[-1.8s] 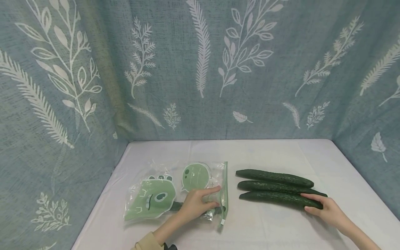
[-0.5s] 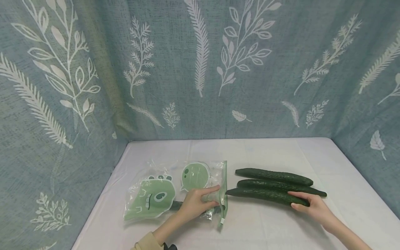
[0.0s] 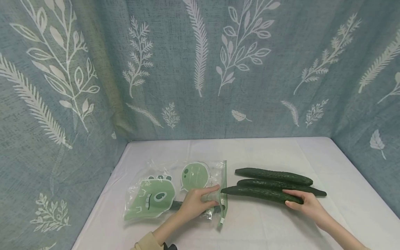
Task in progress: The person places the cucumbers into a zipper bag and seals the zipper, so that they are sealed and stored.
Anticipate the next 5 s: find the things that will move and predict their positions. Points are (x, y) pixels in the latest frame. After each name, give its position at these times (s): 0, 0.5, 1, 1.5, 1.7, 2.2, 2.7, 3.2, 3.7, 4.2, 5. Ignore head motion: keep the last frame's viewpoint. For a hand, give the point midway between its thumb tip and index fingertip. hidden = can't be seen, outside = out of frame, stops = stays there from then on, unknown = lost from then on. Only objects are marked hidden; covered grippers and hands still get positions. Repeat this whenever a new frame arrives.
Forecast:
dark green cucumber: (262, 194) (256, 193) (248, 194) (240, 196) (236, 196) (228, 196) (218, 195) (210, 194) (202, 196) (194, 194) (185, 193)
right hand: (272, 194) (265, 193) (259, 194) (251, 195) (248, 194) (241, 195) (232, 192) (224, 191) (215, 192) (209, 191) (200, 190)

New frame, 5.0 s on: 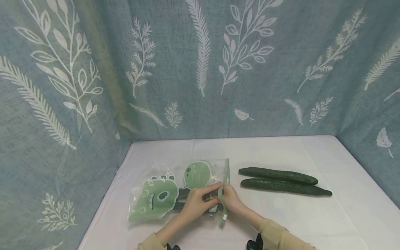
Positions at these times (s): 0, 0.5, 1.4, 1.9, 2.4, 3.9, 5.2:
right hand: (203, 189) (203, 183) (203, 183) (202, 184) (203, 184) (223, 186) (258, 185)

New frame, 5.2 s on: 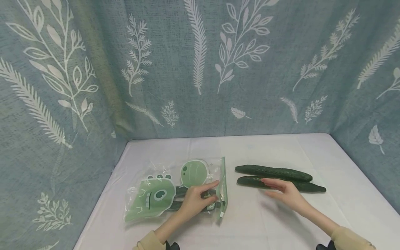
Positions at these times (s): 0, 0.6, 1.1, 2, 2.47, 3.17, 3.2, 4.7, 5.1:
right hand: (254, 183) (268, 178) (281, 177) (286, 184) (287, 187) (288, 188) (288, 188) (286, 185) (284, 183)

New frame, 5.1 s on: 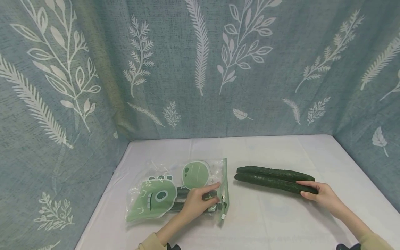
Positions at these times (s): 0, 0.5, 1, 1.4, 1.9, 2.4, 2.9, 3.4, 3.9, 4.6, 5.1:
dark green cucumber: (278, 183) (274, 182) (268, 184) (261, 185) (254, 186) (244, 185) (234, 186) (226, 184) (216, 184) (206, 182) (197, 182)
right hand: (286, 185) (282, 184) (275, 185) (270, 185) (264, 186) (255, 185) (246, 186) (238, 184) (230, 182) (218, 181) (211, 181)

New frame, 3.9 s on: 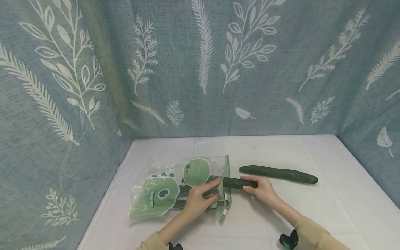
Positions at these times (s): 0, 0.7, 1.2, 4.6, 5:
dark green cucumber: (218, 182) (208, 180) (199, 180) hidden (180, 180)
right hand: (233, 180) (220, 179) (214, 179) unknown

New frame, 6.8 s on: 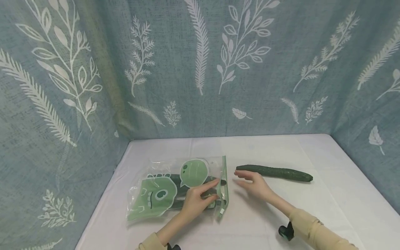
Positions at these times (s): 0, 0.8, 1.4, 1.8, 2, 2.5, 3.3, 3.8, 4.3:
right hand: (227, 175) (244, 168) (260, 163) (270, 160) (274, 160) (282, 160) (280, 171) stops

